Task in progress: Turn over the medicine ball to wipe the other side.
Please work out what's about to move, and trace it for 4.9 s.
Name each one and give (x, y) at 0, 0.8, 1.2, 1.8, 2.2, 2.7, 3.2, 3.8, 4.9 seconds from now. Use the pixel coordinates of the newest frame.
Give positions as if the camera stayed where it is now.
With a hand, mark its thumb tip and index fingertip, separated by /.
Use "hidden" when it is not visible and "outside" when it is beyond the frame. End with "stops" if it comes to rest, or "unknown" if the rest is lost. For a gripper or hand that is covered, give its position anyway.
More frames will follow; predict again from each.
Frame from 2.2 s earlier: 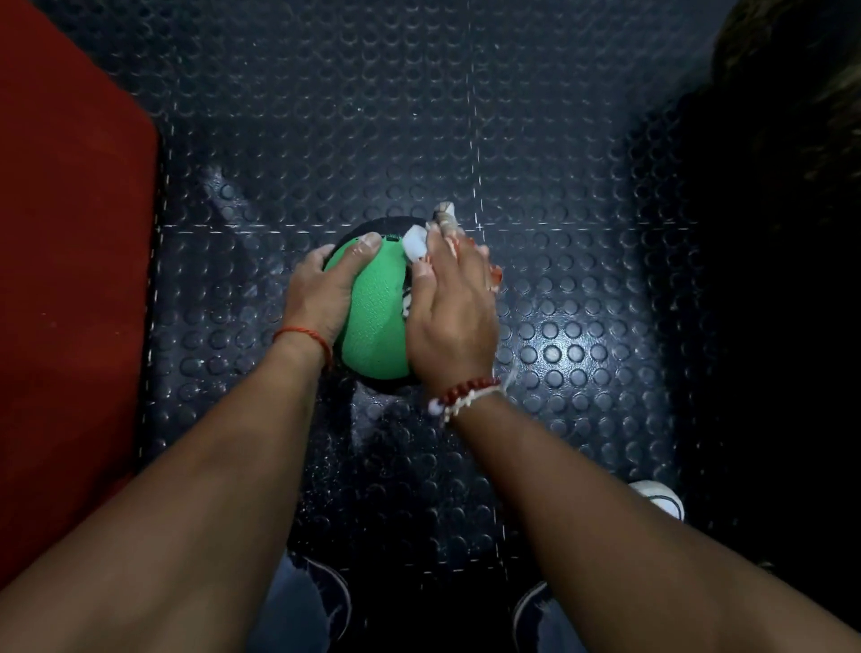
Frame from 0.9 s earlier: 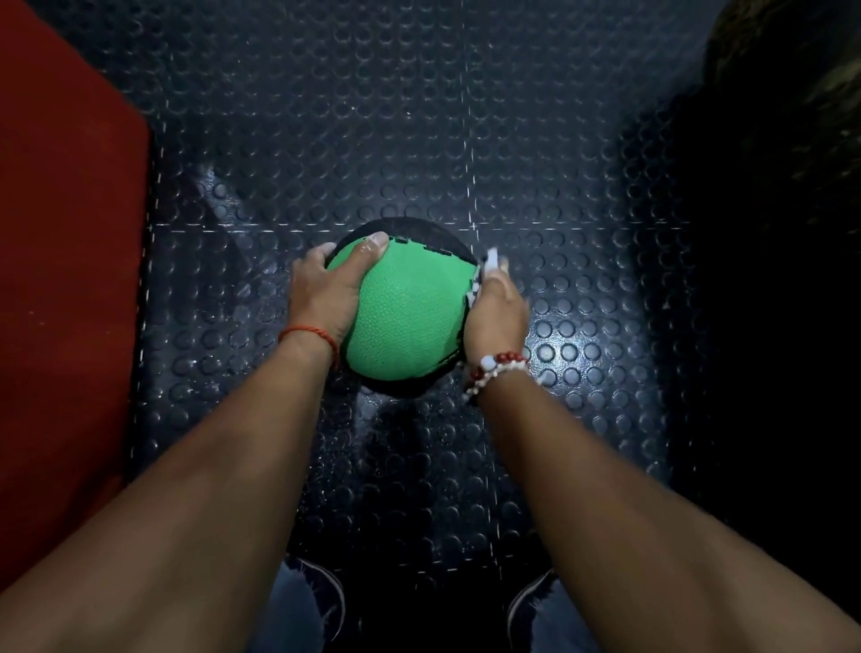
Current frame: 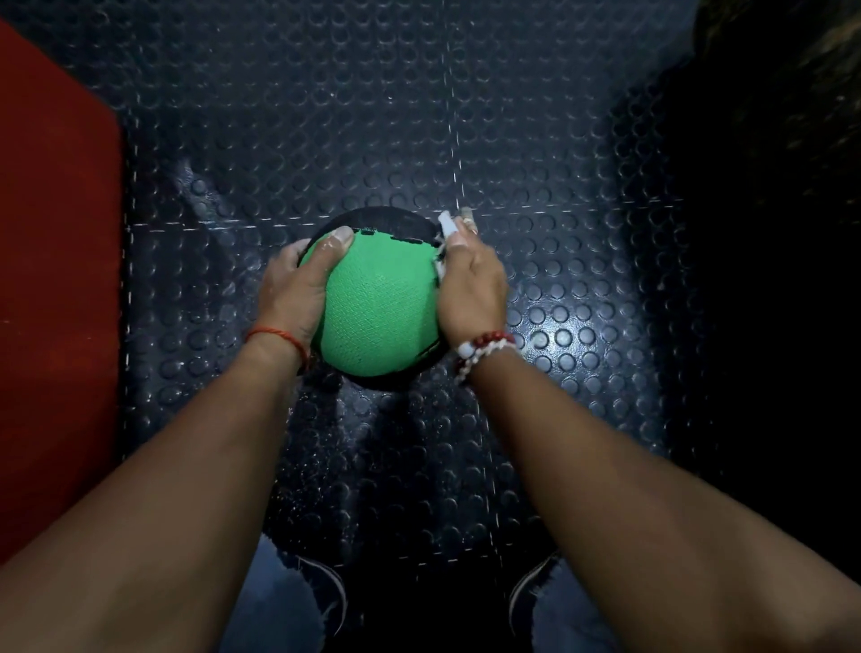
green and black medicine ball: (379, 298) (383, 299) (385, 298) (389, 299) (389, 300) (376, 298) (364, 300) (367, 297) (364, 287)
red and white paisley cloth: (452, 233) (475, 278) (471, 275) (473, 281) (460, 239) (440, 294) (432, 251) (425, 227) (416, 217)
left hand: (352, 223)/(347, 251) (355, 227)/(348, 242) (352, 227)/(348, 242) (374, 224)/(353, 233) (374, 243)/(360, 241) (341, 197)/(344, 221) (326, 207)/(337, 218) (331, 203)/(339, 218) (334, 181)/(332, 219)
right hand: (457, 234)/(450, 224) (468, 274)/(460, 277) (478, 269)/(453, 288) (478, 278)/(455, 295) (469, 243)/(464, 230) (436, 308)/(458, 271) (444, 247)/(445, 218) (438, 220)/(428, 212) (431, 204)/(422, 195)

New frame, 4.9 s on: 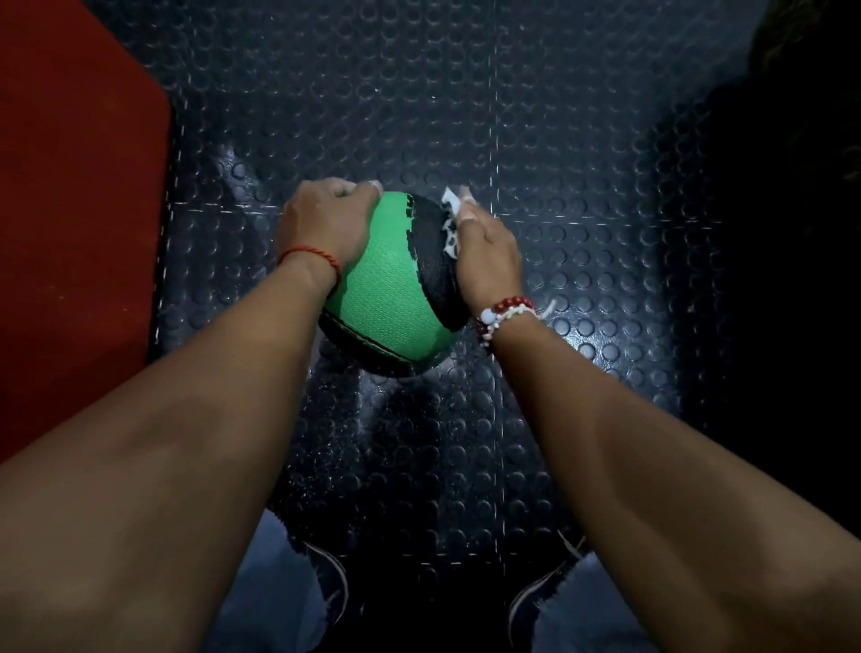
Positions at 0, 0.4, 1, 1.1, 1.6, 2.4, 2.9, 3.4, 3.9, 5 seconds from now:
green and black medicine ball: (396, 283) (387, 281) (388, 281) (393, 280) (394, 280) (399, 282) (392, 285) (395, 284) (404, 301) (390, 279)
red and white paisley cloth: (453, 218) (433, 215) (436, 229) (454, 224) (426, 197) (429, 212) (467, 250) (479, 273) (479, 281) (452, 229)
left hand: (377, 176)/(370, 213) (373, 179)/(362, 226) (374, 181)/(359, 228) (377, 178)/(363, 223) (376, 176)/(373, 214) (379, 184)/(383, 215) (373, 183)/(379, 216) (358, 186)/(361, 224) (382, 219)/(384, 228) (352, 199)/(352, 200)
right hand: (471, 207)/(461, 197) (433, 233)/(434, 197) (436, 246)/(438, 207) (459, 234)/(462, 201) (437, 189)/(435, 172) (430, 216)/(432, 192) (449, 255)/(472, 232) (484, 265)/(470, 269) (470, 275)/(497, 260) (445, 239)/(458, 209)

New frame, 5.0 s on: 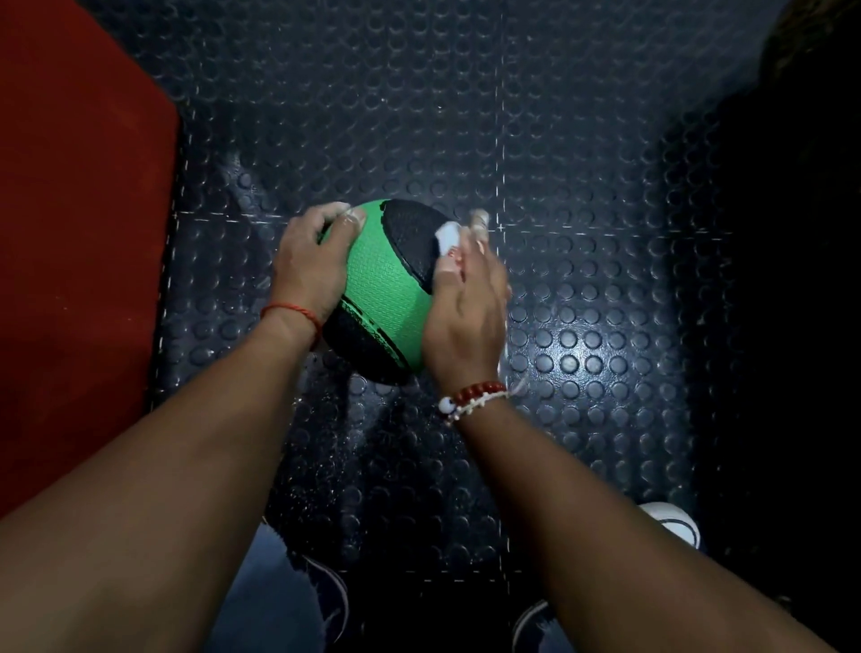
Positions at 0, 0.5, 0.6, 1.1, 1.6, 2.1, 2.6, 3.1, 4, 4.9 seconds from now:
red and white paisley cloth: (457, 242) (460, 246) (454, 236) (469, 253) (448, 236) (461, 229) (471, 234) (480, 249) (455, 214) (484, 299)
left hand: (357, 211)/(357, 211) (362, 211)/(363, 209) (362, 210)/(362, 208) (363, 211)/(361, 205) (369, 216)/(364, 204) (374, 226)/(370, 204) (369, 223)/(358, 217) (383, 221)/(369, 201) (388, 208)/(377, 193) (390, 203)/(375, 191)
right hand: (450, 252)/(464, 221) (453, 254)/(468, 223) (451, 242)/(459, 208) (448, 254)/(476, 230) (435, 237)/(448, 215) (453, 226)/(465, 208) (471, 239)/(454, 247) (483, 252)/(459, 256) (469, 208)/(452, 215) (484, 291)/(458, 302)

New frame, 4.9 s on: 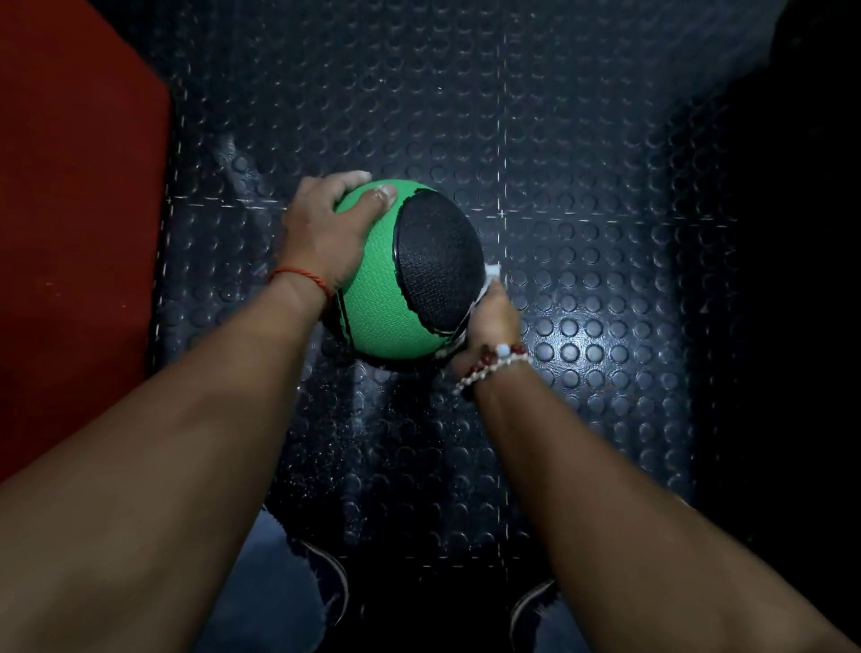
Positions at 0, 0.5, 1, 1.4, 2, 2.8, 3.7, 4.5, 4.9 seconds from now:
green and black medicine ball: (404, 273) (410, 274) (406, 271) (401, 275) (408, 273) (397, 272) (424, 267) stops
red and white paisley cloth: (484, 287) (487, 229) (450, 182) (451, 203) (411, 243) (359, 235) (359, 193) (370, 214) (370, 197)
left hand: (389, 186)/(374, 175) (403, 184)/(382, 174) (380, 173)/(392, 176) (384, 182)/(391, 178) (349, 155)/(357, 155) (393, 247)/(367, 199) (349, 190)/(370, 210) (402, 224)/(396, 192) (366, 197)/(372, 192)
right hand: (484, 279)/(458, 290) (496, 225)/(464, 243) (455, 190)/(447, 179) (441, 216)/(447, 184) (489, 194)/(476, 166) (448, 201)/(442, 177) (455, 191)/(474, 193) stops

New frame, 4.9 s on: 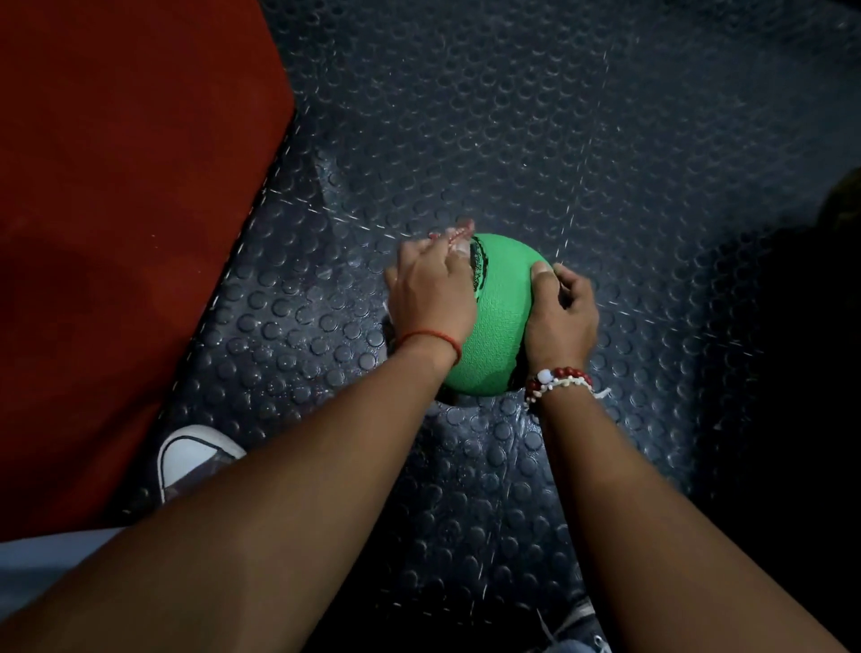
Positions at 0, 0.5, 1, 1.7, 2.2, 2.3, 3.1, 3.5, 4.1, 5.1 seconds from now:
green and black medicine ball: (483, 316) (486, 318) (486, 321) (486, 324) (490, 325) (493, 324) (506, 332) (513, 334) (510, 328) (501, 324)
red and white paisley cloth: (455, 242) (453, 232) (450, 235) (448, 241) (455, 238) (433, 253) (488, 273) (440, 279) (452, 286) (459, 244)
left hand: (454, 243)/(456, 238) (445, 232)/(450, 262) (441, 236)/(452, 256) (440, 239)/(451, 269) (440, 239)/(453, 261) (427, 257)/(443, 274) (512, 290)/(514, 263) (436, 284)/(445, 293) (454, 302)/(446, 278) (444, 250)/(455, 254)
right hand: (538, 263)/(545, 267) (542, 269)/(549, 271) (545, 276)/(551, 274) (548, 280)/(553, 278) (556, 286)/(559, 284) (559, 283)/(562, 280) (573, 290)/(570, 294) (572, 297)/(574, 298) (577, 288)/(572, 301) (564, 275)/(566, 290)

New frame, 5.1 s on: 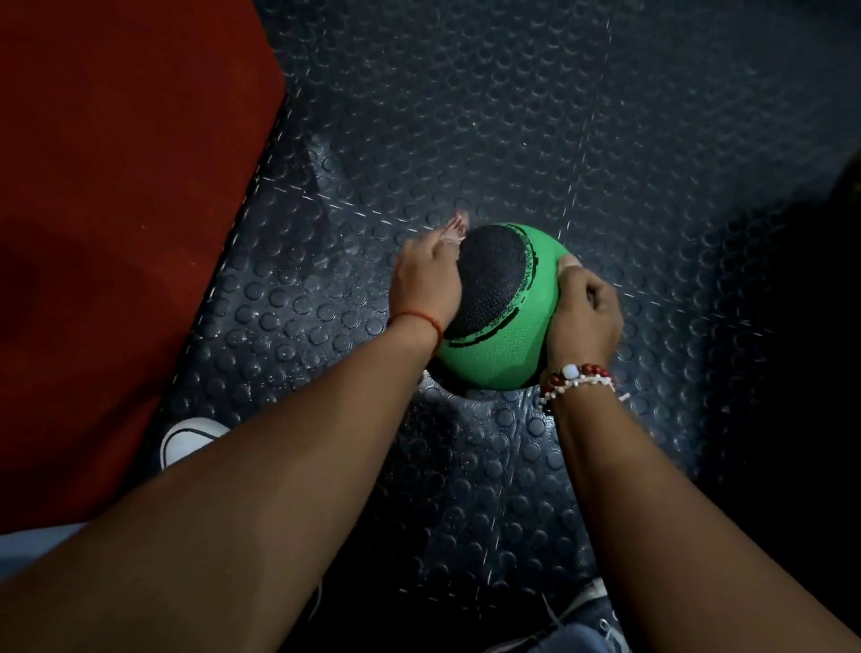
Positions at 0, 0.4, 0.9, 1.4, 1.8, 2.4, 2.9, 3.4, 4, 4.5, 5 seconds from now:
green and black medicine ball: (500, 308) (496, 306) (493, 301) (487, 294) (487, 299) (485, 299) (489, 300) (495, 303) (501, 305) (485, 298) (493, 288)
red and white paisley cloth: (456, 228) (491, 229) (478, 253) (452, 238) (450, 225) (408, 246) (424, 242) (430, 252) (443, 229) (440, 225) (413, 257)
left hand: (441, 234)/(452, 238) (506, 243)/(516, 221) (496, 283)/(504, 248) (459, 254)/(466, 229) (435, 220)/(440, 210) (395, 254)/(412, 255) (420, 250)/(425, 240) (421, 257)/(429, 243) (439, 227)/(459, 244) (435, 234)/(441, 213) (413, 269)/(412, 246)
right hand: (564, 257)/(567, 272) (551, 241)/(557, 256) (537, 235)/(547, 245) (530, 227)/(547, 230) (526, 229)/(540, 236) (539, 244)/(552, 253) (546, 253)/(557, 260) (557, 258)/(559, 269) (572, 273)/(568, 282) (550, 256)/(565, 226) (562, 264)/(568, 243)

